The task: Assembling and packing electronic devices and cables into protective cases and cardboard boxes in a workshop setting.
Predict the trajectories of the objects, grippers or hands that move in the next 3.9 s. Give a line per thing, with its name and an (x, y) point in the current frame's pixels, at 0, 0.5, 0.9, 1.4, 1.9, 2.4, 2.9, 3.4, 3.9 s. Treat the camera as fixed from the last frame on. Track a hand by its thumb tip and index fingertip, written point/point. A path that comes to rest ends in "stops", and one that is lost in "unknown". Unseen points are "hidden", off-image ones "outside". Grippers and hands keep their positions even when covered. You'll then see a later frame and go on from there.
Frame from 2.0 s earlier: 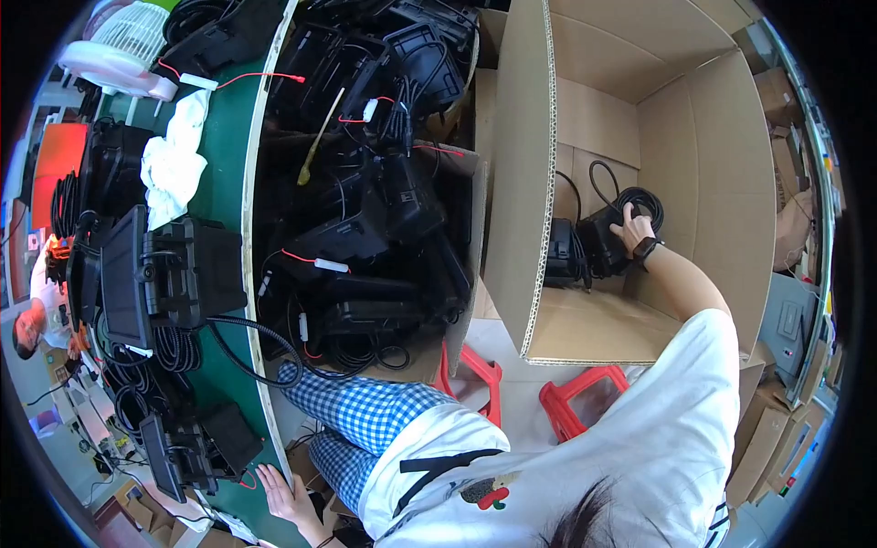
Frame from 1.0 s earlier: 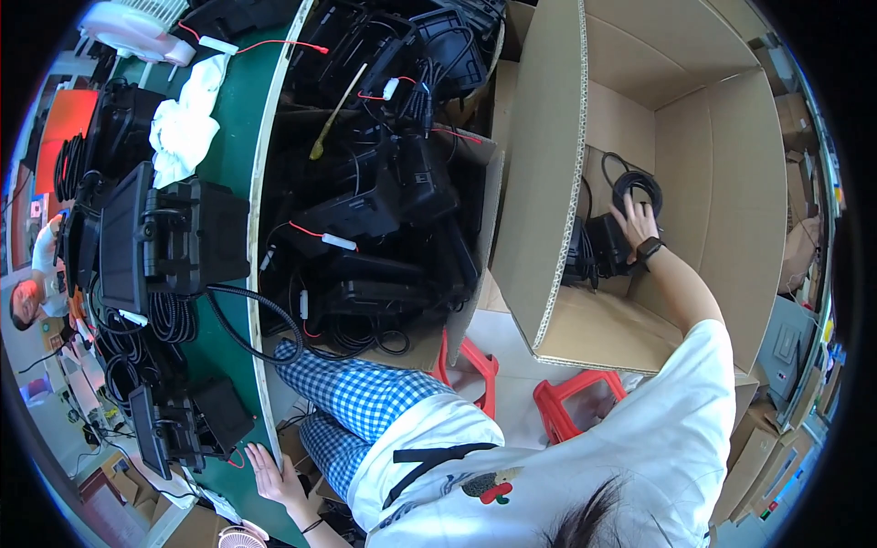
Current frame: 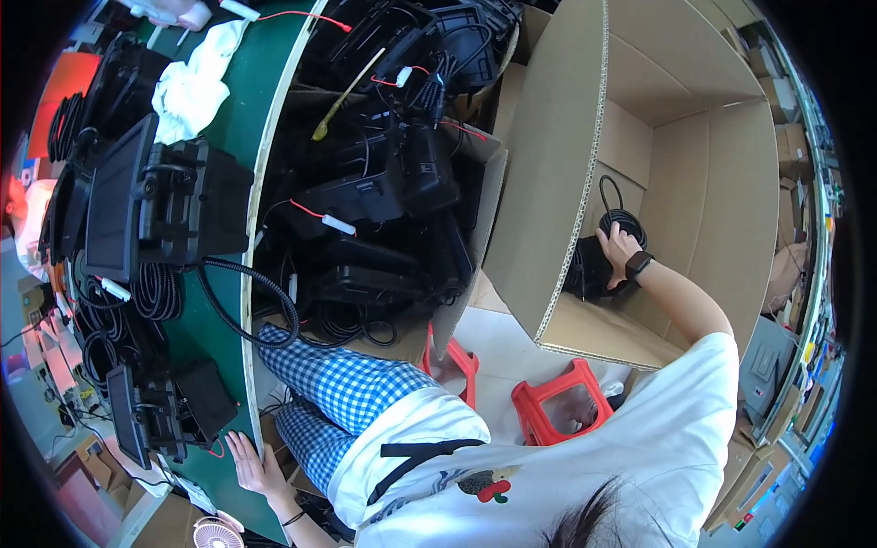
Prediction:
coiled black cable: (622, 229) (644, 218) (641, 263) (636, 263) (633, 275) hidden hidden hidden hidden
black hinged case with solar panel: (170, 411) (170, 411) (170, 411) (170, 411) (170, 411) (170, 411) (170, 411) (185, 432) (207, 472)
left hand: (254, 444)/(237, 432) (253, 443)/(236, 431) (253, 443)/(235, 431) (253, 442)/(236, 429) (254, 440)/(237, 428) (273, 432)/(252, 420) (225, 444)/(210, 440) (220, 453)/(202, 448) (267, 494)/(252, 501)
right hand: (613, 290)/(601, 228) (627, 244)/(621, 234) (617, 305)/(626, 283) (608, 277)/(615, 271) (604, 289)/(616, 280) (619, 262)/(625, 269) (237, 402)/(191, 296) (232, 443)/(163, 374) (149, 433)/(154, 398)

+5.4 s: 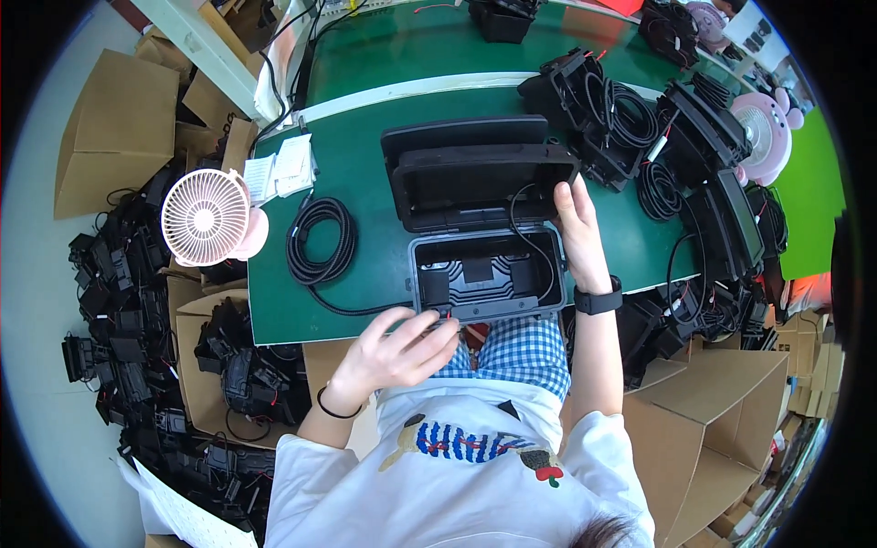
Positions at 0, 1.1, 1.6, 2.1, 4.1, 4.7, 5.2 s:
left hand: (443, 338)/(458, 335) (480, 334)/(461, 251) (447, 324)/(439, 301) (448, 300)/(398, 272) (420, 246)/(372, 193) (447, 241)/(365, 187) (486, 252)/(513, 223)
right hand: (560, 180)/(555, 153) (572, 187)/(572, 156) (557, 187)/(568, 146) (558, 202)/(572, 160) (532, 242)/(553, 205) (527, 236)/(553, 187) (556, 231)/(570, 195)

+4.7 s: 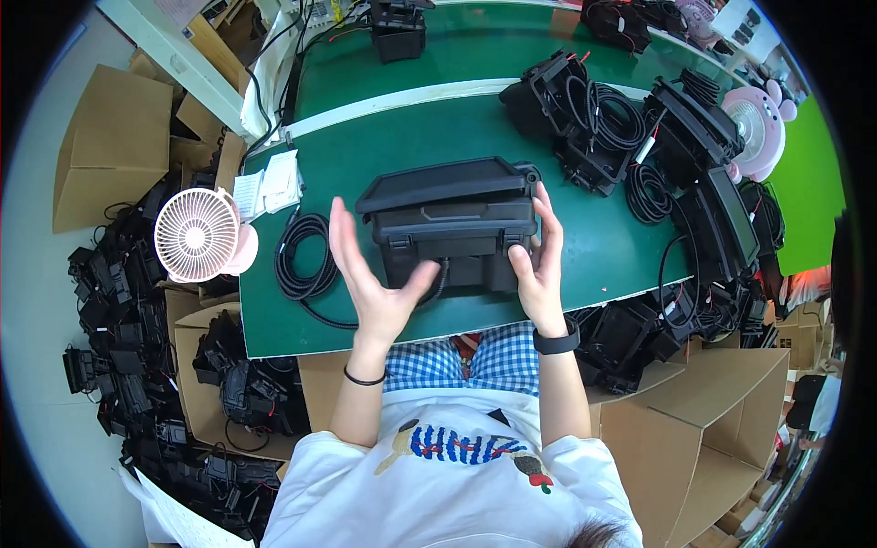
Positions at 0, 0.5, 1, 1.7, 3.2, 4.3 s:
black hinged case with solar panel: (452, 230) (456, 229) (425, 265) (397, 323) (474, 202) (474, 202)
coiled black cable: (307, 256) (307, 256) (307, 256) (307, 256) (418, 209) (416, 205)
left hand: (426, 255)/(343, 204) (467, 263)/(491, 235) (345, 304)/(323, 259) (278, 273)/(260, 259) (463, 282)/(454, 258) (447, 277)/(463, 256)
right hand: (508, 246)/(536, 195) (539, 240)/(554, 202) (517, 267)/(523, 258) (400, 416)/(385, 421) (573, 213)/(582, 185) (479, 279)/(487, 278)

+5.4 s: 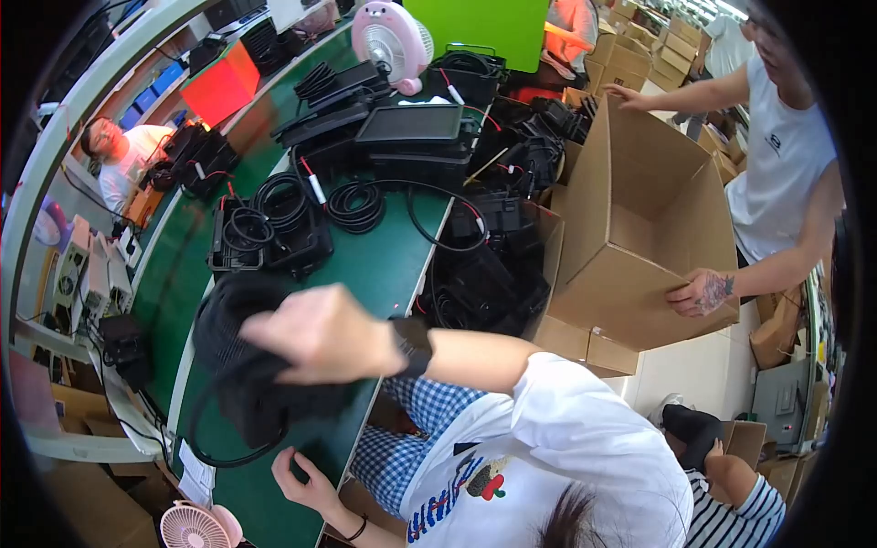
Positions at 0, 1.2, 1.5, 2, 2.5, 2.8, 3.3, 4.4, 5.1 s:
black hinged case with solar panel: (271, 367) (647, 181) (628, 236) hidden hidden hidden hidden hidden hidden
coiled black cable: (244, 322) (667, 225) hidden hidden hidden hidden hidden hidden hidden
black hinged case with solar panel: (126, 349) (126, 349) (126, 349) (126, 349) (126, 349) (125, 361) (144, 359) (257, 417) (259, 394)
left hand: (291, 456)/(286, 452) (372, 382)/(367, 342) (378, 383)/(376, 342) (395, 377)/(386, 339) (187, 359)/(176, 357) (147, 361)/(134, 382) (138, 358)/(133, 375) (389, 425)/(315, 442) (329, 438)/(298, 433)
right hand: (278, 365)/(268, 331) (661, 211)/(656, 228) (632, 240)/(634, 247) (598, 113)/(592, 108) (614, 99)/(613, 94) (659, 183)/(656, 178) (371, 252)/(366, 250) (284, 413)/(235, 355) (261, 373)/(243, 307)

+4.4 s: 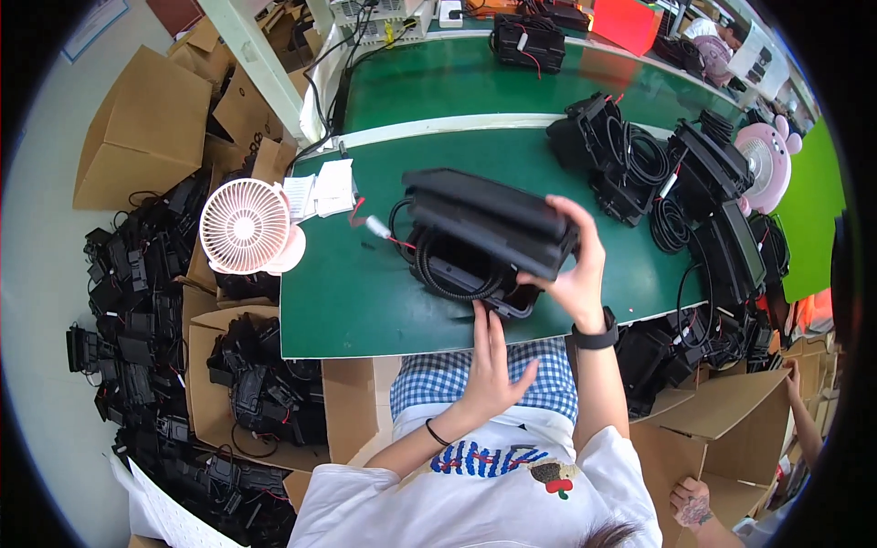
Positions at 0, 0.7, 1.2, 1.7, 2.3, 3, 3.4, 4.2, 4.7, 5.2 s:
black hinged case with solar panel: (486, 240) (511, 230) (505, 239) (526, 236) (553, 266) (528, 254) (532, 251) (529, 245) stops
coiled black cable: (459, 266) (459, 266) (482, 260) (342, 274) (357, 273) (331, 286) stops
left hand: (536, 363)/(490, 308) (521, 325)/(516, 295) (476, 292)/(468, 279) (284, 296)/(290, 277) (372, 291)/(348, 267) (422, 313)/(403, 275) (489, 299)/(481, 248) (549, 308)/(561, 303) (559, 313)/(550, 312) (550, 325)/(572, 281)
right hand: (515, 267)/(558, 194) (559, 230)/(582, 177) (546, 251)/(575, 185) (587, 235)/(597, 184) (642, 255)/(643, 212) (608, 210)/(584, 199) (613, 218)/(597, 190) (603, 218)/(587, 184) stops

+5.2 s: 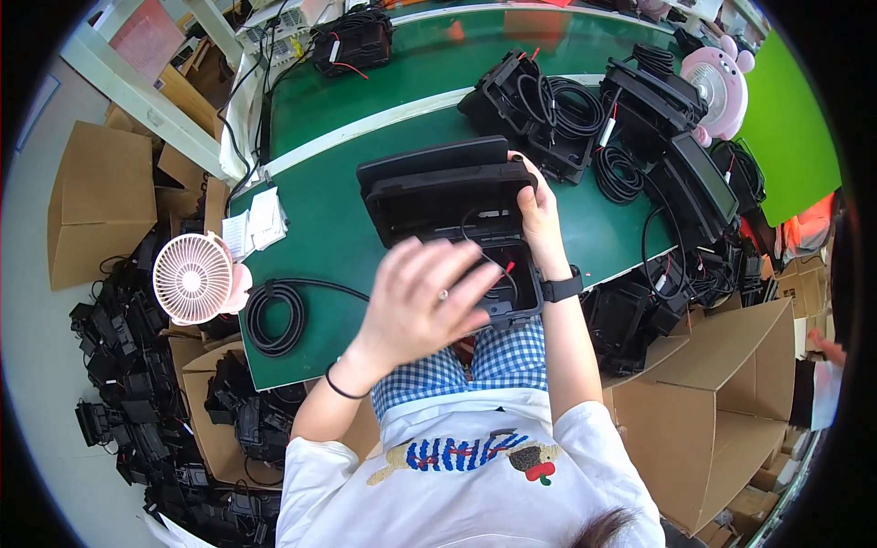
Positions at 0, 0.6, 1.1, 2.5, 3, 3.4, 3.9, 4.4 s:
left hand: (484, 316)/(492, 267) (497, 303)/(497, 285) (412, 294)/(398, 275) (406, 281)/(391, 265) unknown
right hand: (520, 186)/(504, 151) (517, 198)/(505, 155) (502, 200)/(504, 157) (529, 254)/(525, 247) (509, 263)/(517, 250) (514, 256)/(522, 247) (517, 236)/(504, 227) (499, 255)/(506, 213)

